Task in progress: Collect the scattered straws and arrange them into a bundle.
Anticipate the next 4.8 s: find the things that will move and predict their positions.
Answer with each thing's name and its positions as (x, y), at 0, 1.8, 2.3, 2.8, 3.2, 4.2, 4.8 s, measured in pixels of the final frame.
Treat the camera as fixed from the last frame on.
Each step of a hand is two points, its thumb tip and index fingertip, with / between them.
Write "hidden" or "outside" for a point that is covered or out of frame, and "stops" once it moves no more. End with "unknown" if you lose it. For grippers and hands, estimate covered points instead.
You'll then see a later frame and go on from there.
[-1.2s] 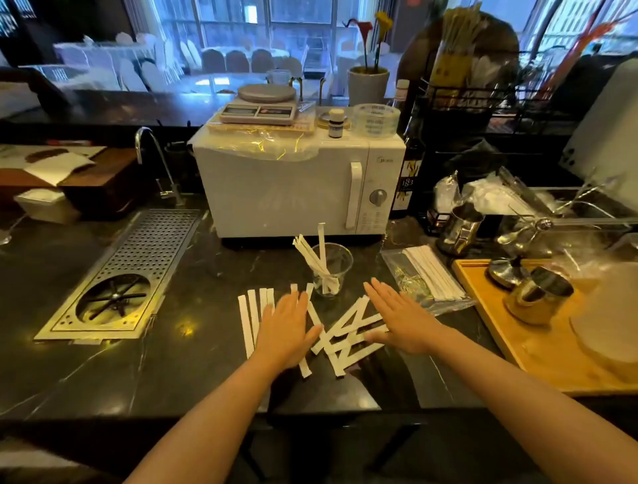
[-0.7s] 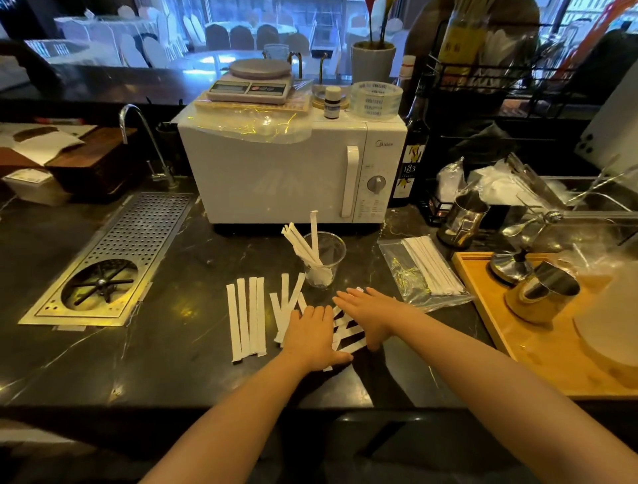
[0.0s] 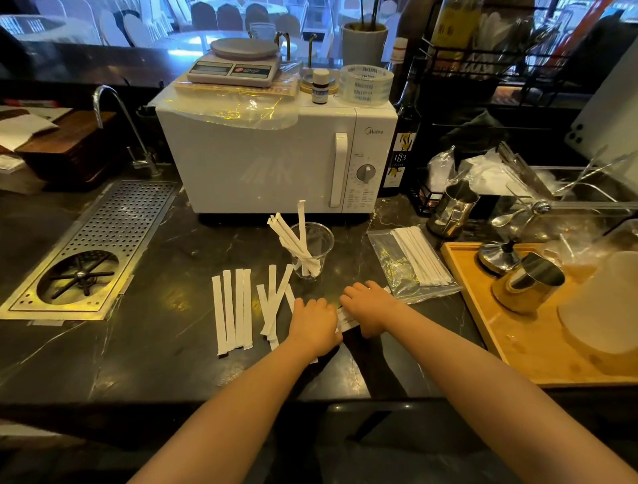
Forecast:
bundle of paper-wrapped straws: (345, 319) (303, 286) (235, 299) (172, 321) (156, 327) (148, 329) (164, 318)
left hand: (338, 325)/(326, 313) (312, 311)/(317, 303) (268, 306)/(275, 305) (191, 302)/(187, 333) (177, 311)/(166, 340) (170, 315)/(156, 343) (184, 303)/(175, 329)
right hand: (360, 324)/(345, 299) (298, 312)/(300, 307) (237, 308)/(223, 290) (257, 308)/(292, 281) (251, 309)/(304, 298) (218, 319)/(250, 292) (248, 315)/(249, 304)

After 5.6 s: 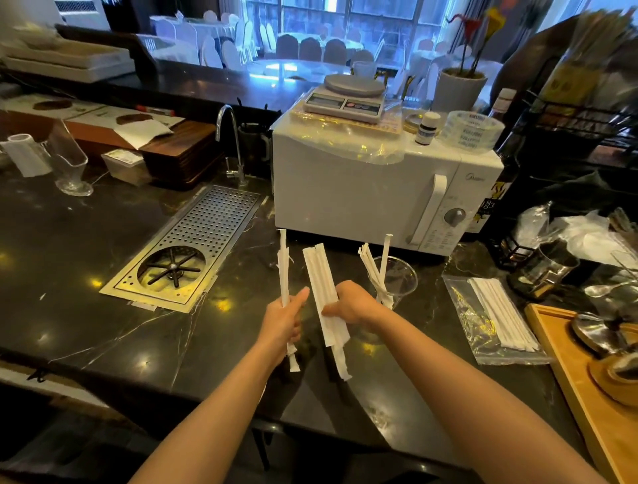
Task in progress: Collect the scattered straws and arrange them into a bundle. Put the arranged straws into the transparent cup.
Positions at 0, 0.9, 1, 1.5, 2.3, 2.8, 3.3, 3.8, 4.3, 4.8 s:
bundle of paper-wrapped straws: (286, 299) (332, 287) (334, 288) (345, 301) (357, 316) (355, 310) (393, 213) (424, 218) (406, 266) (403, 277)
left hand: (308, 288)/(307, 303) (346, 294)/(350, 287) (348, 297)/(352, 294) (358, 316)/(355, 302) (348, 316)/(366, 322) (359, 329)/(370, 313) (400, 236)/(409, 222) (426, 238)/(424, 224) (420, 244)/(422, 225) (393, 243)/(392, 225)
right hand: (319, 307)/(331, 297) (323, 304)/(321, 289) (325, 307)/(323, 288) (341, 328)/(344, 309) (334, 314)/(342, 299) (333, 303)/(337, 292) (375, 188)/(381, 183) (402, 202)/(409, 196) (398, 223)/(401, 212) (398, 249)/(391, 236)

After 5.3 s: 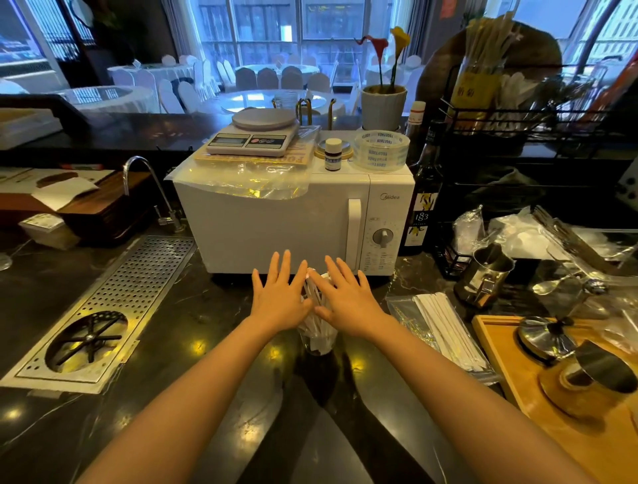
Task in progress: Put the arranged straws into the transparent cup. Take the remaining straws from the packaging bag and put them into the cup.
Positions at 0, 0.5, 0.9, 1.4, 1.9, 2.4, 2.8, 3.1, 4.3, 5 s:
bunch of white wrapped straws: (450, 330) (450, 330) (450, 330) (450, 330) (451, 328) (448, 323) (417, 339) (384, 374) (238, 437) (258, 443)
clear plastic zip bag: (442, 338) (442, 338) (442, 338) (442, 338) (436, 332) (433, 322) (411, 341) (378, 376) (237, 444) (257, 450)
left hand: (310, 294)/(303, 255) (339, 271)/(323, 228) (429, 301)/(419, 255) (467, 395)/(447, 344) (451, 373)/(443, 367) (448, 343)/(436, 351) (439, 313)/(429, 331) (400, 309)/(392, 330) (251, 338)/(250, 370) (276, 346)/(277, 384)
right hand: (310, 304)/(309, 263) (338, 292)/(348, 244) (423, 311)/(443, 265) (466, 393)/(474, 338) (478, 380)/(471, 368) (470, 351)/(465, 343) (449, 319)/(442, 312) (397, 307)/(393, 303) (225, 368)/(232, 383) (253, 355)/(252, 396)

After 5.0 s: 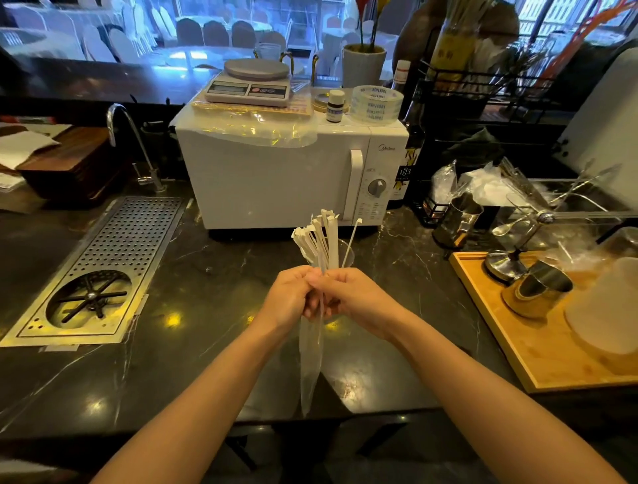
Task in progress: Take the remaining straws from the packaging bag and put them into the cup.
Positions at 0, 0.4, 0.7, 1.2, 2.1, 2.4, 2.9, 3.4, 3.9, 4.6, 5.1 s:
bunch of white wrapped straws: (311, 344) (319, 347) (319, 344) (316, 344) (320, 332) (304, 303) (294, 316) (301, 347) (310, 313) (344, 195) (342, 205)
clear plastic zip bag: (311, 349) (326, 350) (331, 348) (329, 347) (320, 329) (301, 306) (296, 308) (303, 352) (311, 333) (336, 201) (334, 204)
left hand: (317, 268)/(326, 295) (344, 278)/(348, 300) (342, 287)/(348, 304) (347, 279)/(351, 306) (314, 278)/(311, 294) (272, 265)/(269, 274) (276, 267)/(268, 267) (333, 292)/(328, 299) (277, 229)/(282, 223) (333, 180)/(337, 153) (332, 185)/(341, 162)
right hand: (303, 273)/(307, 305) (330, 267)/(325, 305) (337, 273)/(333, 303) (328, 276)/(320, 304) (318, 273)/(327, 293) (341, 277)/(357, 291) (334, 300)/(344, 303) unknown

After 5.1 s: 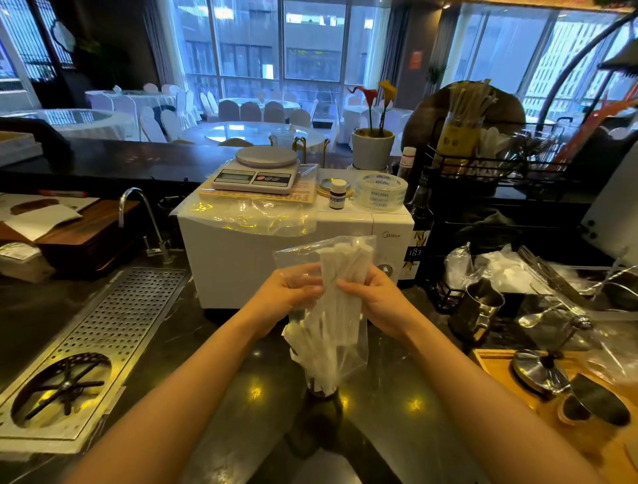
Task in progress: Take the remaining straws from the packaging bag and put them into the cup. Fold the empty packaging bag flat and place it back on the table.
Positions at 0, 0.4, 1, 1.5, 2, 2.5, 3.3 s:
bunch of white wrapped straws: (341, 297) (332, 341) stops
clear plastic zip bag: (329, 302) (328, 305) (346, 243) (396, 226) (462, 314) (433, 384) (414, 380)
left hand: (324, 286)/(336, 261) (323, 289)/(333, 258) (333, 225)/(346, 217) (375, 194)/(393, 188) (443, 314)/(419, 283) (398, 392)/(406, 367) (398, 387)/(386, 361)
right hand: (333, 283)/(328, 260) (332, 283)/(327, 257) (359, 223)/(351, 205) (434, 229)/(418, 218) (500, 318)/(494, 334) (471, 382)/(474, 375) (455, 390)/(451, 365)

